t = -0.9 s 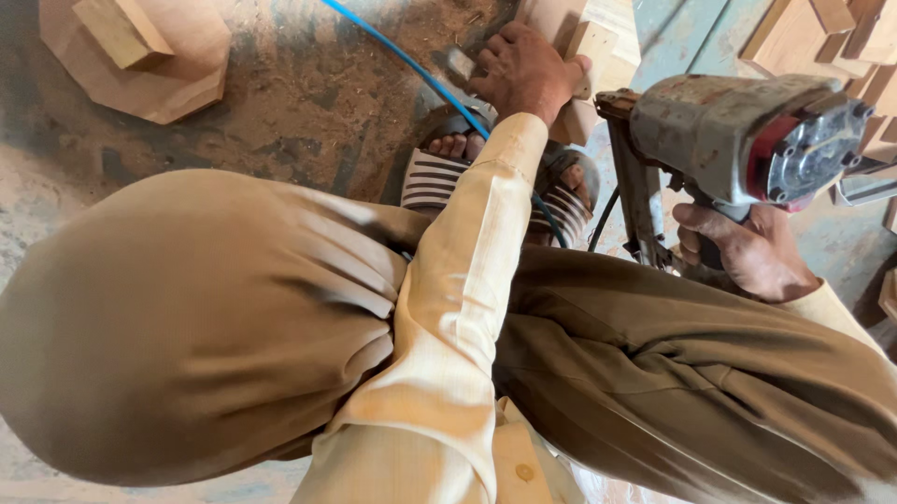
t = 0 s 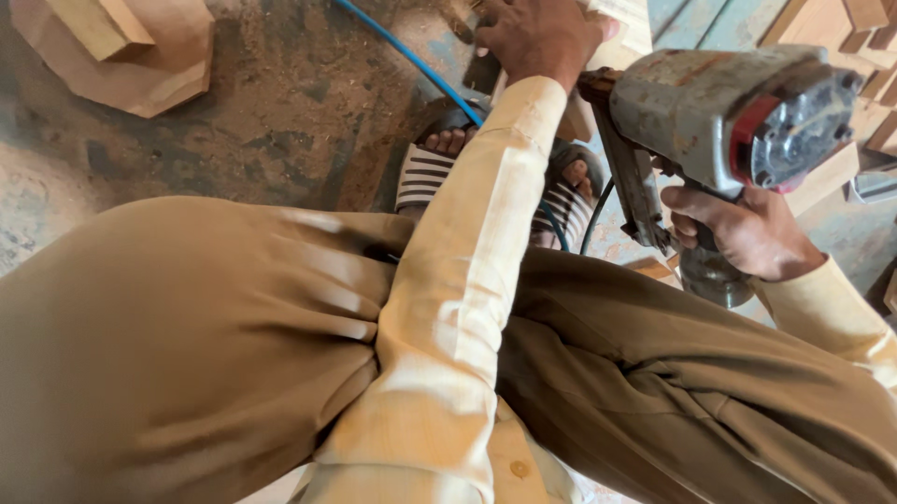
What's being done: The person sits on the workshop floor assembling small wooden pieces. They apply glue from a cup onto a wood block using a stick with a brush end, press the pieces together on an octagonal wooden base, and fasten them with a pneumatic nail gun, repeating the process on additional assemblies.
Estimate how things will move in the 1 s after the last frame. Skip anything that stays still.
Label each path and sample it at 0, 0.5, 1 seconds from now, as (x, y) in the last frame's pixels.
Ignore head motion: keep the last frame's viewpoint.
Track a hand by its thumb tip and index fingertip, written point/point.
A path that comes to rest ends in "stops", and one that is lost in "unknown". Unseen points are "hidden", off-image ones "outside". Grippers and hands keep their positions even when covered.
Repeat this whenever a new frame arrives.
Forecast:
grey and red pneumatic nail gun: (708, 147) (756, 187) (736, 148)
right hand: (669, 198)/(670, 201) (711, 230)/(717, 222) (681, 168)/(750, 159)

